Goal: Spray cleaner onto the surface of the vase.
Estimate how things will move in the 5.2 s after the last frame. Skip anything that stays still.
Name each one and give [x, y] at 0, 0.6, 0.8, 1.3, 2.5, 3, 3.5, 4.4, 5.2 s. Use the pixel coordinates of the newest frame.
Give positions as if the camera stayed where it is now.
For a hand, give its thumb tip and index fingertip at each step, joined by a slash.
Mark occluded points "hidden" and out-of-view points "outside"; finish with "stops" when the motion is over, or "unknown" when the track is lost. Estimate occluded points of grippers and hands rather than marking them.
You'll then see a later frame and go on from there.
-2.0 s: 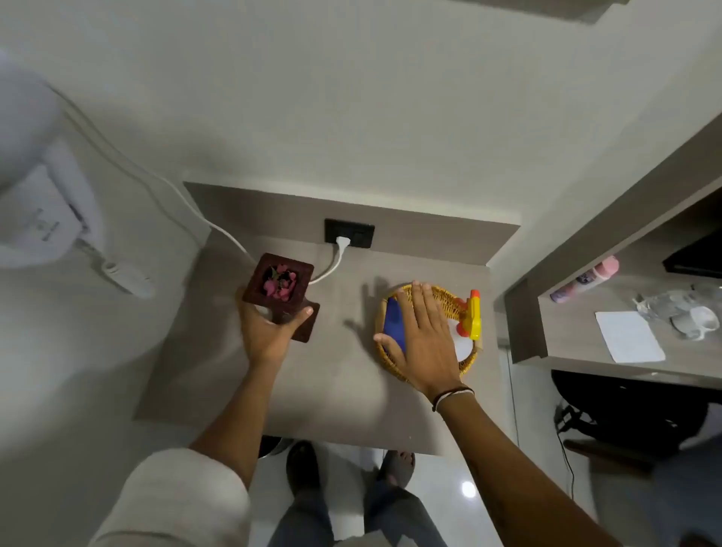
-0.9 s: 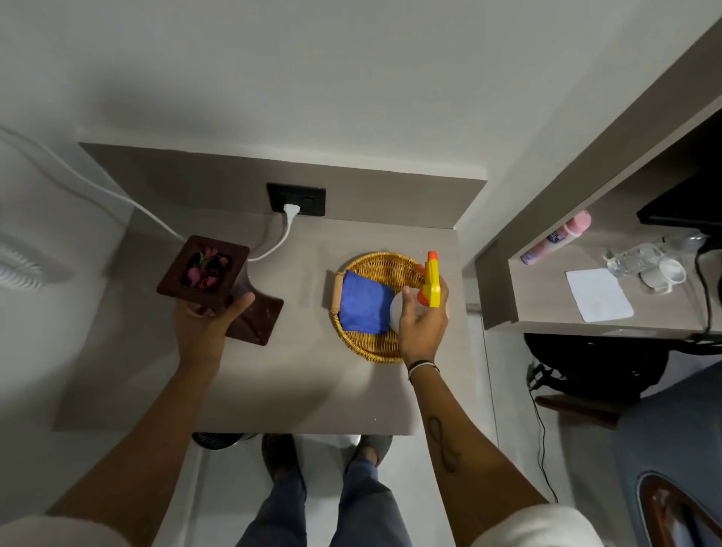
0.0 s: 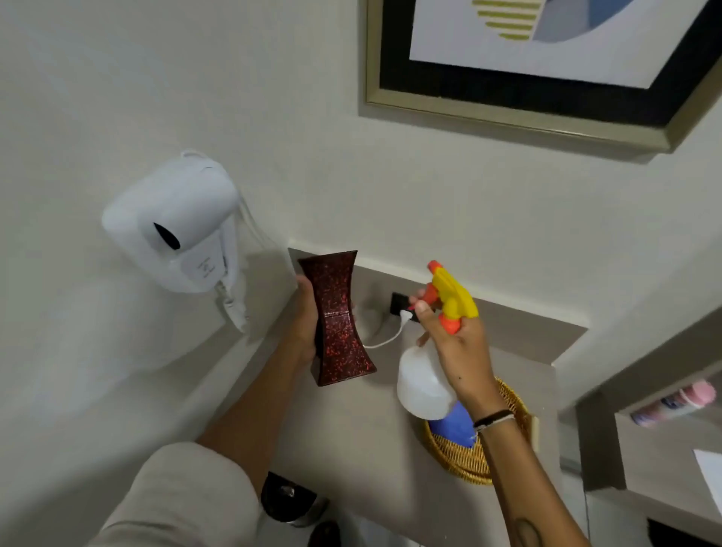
dark red vase: [336, 318] [339, 311] [339, 310] [337, 309] [339, 313] [337, 306] [342, 293] [339, 260] [335, 264]
spray bottle with yellow trigger head: [438, 344] [400, 364] [397, 356] [397, 357] [411, 331] [402, 322] [416, 338] [454, 298] [407, 269]
left hand: [298, 272]/[351, 306] [315, 258]/[358, 288] [314, 258]/[361, 287] [310, 262]/[353, 287] [307, 263]/[353, 274] [305, 258]/[349, 266] [307, 239]/[359, 260] [303, 203]/[356, 210] [299, 193]/[342, 214]
right hand: [422, 304]/[435, 268] [367, 316]/[362, 286] [362, 312]/[368, 325] [360, 313]/[372, 329] [370, 305]/[384, 317] [360, 297]/[379, 308] [372, 309]/[389, 322] [409, 270]/[418, 286] [363, 253]/[386, 271]

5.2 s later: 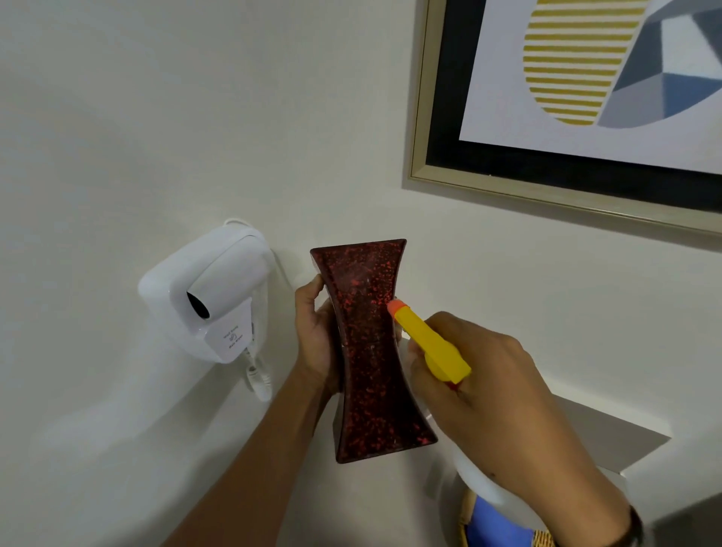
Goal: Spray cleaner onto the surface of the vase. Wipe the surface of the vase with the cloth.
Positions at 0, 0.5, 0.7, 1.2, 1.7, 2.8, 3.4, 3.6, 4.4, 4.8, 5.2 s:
dark red vase: [369, 347] [364, 341] [360, 331] [358, 343] [370, 361] [385, 381] [369, 404] [369, 410] [354, 439] [350, 449] [348, 443]
spray bottle with yellow trigger head: [472, 412] [469, 454] [464, 463] [512, 429] [479, 400] [577, 522] outside outside outside stops
blue cloth: [496, 528] [496, 528] [496, 528] [496, 528] [496, 528] [496, 528] [496, 528] [496, 528] [492, 511] [489, 510] [491, 487]
left hand: [337, 273]/[380, 288] [336, 287]/[390, 298] [355, 281]/[383, 292] [329, 293]/[370, 295] [339, 298]/[377, 296] [366, 343]/[379, 330] [348, 363]/[367, 357] [351, 370]/[363, 360] [333, 397]/[354, 395] [327, 406]/[354, 399] [323, 398]/[354, 396]
right hand: [407, 357]/[433, 381] [407, 400]/[442, 428] [414, 422]/[446, 440] [447, 378]/[458, 392] [412, 349]/[445, 376] [503, 440]/[510, 424] [559, 506]/[578, 486] [563, 518]/[596, 502] [478, 526]/[495, 490] [476, 529]/[488, 481] [504, 511]/[504, 477]

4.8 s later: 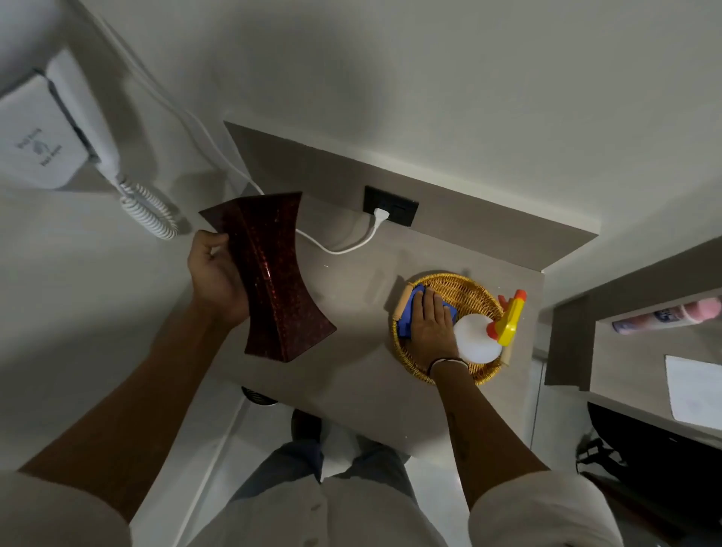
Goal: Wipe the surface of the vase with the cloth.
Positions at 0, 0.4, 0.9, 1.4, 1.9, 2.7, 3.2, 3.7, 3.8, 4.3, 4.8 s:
dark red vase: [269, 276] [264, 271] [246, 198] [197, 161] [241, 202] [245, 184] [224, 162] [245, 177] [249, 180] [271, 196] [278, 191]
blue cloth: [420, 312] [422, 295] [244, 246] [182, 193] [188, 176] [184, 34] [297, 258] [173, 65] [173, 72] [211, 87] [212, 61]
left hand: [232, 235]/[267, 225] [221, 226]/[268, 222] [181, 130]/[238, 148] [118, 62]/[159, 94] [171, 89]/[255, 113] [160, 40]/[257, 61] [149, 61]/[237, 94] unknown
right hand: [407, 328]/[422, 290] [432, 312]/[436, 285] [258, 285]/[231, 225] [216, 246]/[180, 177] [235, 198]/[200, 122] [246, 71]/outside [313, 244]/[306, 208] [224, 120]/outside [209, 117]/[152, 13] [252, 136]/[224, 68] [263, 108]/[222, 19]

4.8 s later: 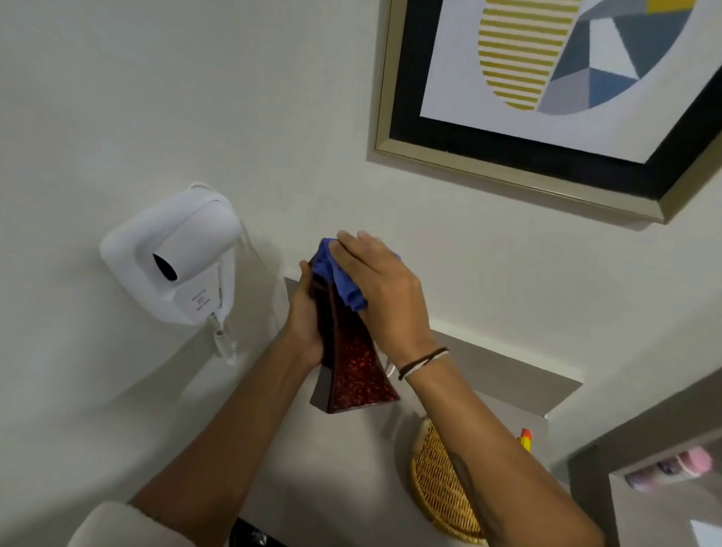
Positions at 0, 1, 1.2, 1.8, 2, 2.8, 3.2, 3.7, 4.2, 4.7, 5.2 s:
dark red vase: [345, 336] [348, 329] [351, 333] [361, 347] [359, 340] [342, 312] [340, 320] [351, 344] [353, 345] [355, 346] [348, 359]
blue cloth: [340, 273] [391, 308] [359, 299] [355, 307] [364, 286] [350, 372] [417, 370] [390, 326] [350, 280] [350, 310] [364, 334]
left hand: [319, 257]/[374, 265] [290, 252]/[361, 272] unknown
right hand: [352, 290]/[341, 251] [402, 320]/[395, 279] [361, 306]/[358, 274] [367, 305]/[361, 283] [368, 296]/[365, 268] [350, 391]/[343, 361] [428, 380]/[414, 343] [397, 331]/[386, 299] [348, 287]/[333, 269] [355, 306]/[353, 288] [366, 342]/[364, 316]

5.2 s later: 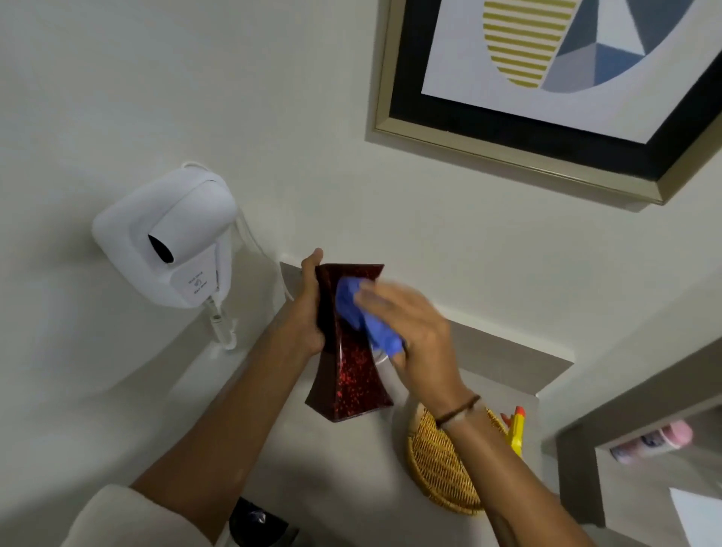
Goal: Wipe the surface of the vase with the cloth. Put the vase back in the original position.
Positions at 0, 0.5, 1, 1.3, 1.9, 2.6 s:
dark red vase: [347, 341] [327, 321] [332, 368] [318, 379] [332, 374] [329, 369]
blue cloth: [365, 315] [361, 411] [428, 395] [438, 410] [435, 434] [432, 434]
left hand: [326, 248]/[372, 276] [307, 235]/[337, 262] [337, 325]/[335, 323] [308, 336]/[318, 330] [333, 329]/[336, 334] [340, 380]/[324, 335]
right hand: [368, 322]/[365, 297] [361, 423]/[349, 401] [435, 415]/[435, 380] [434, 421]/[440, 388] [419, 444]/[430, 408] [421, 456]/[441, 417]

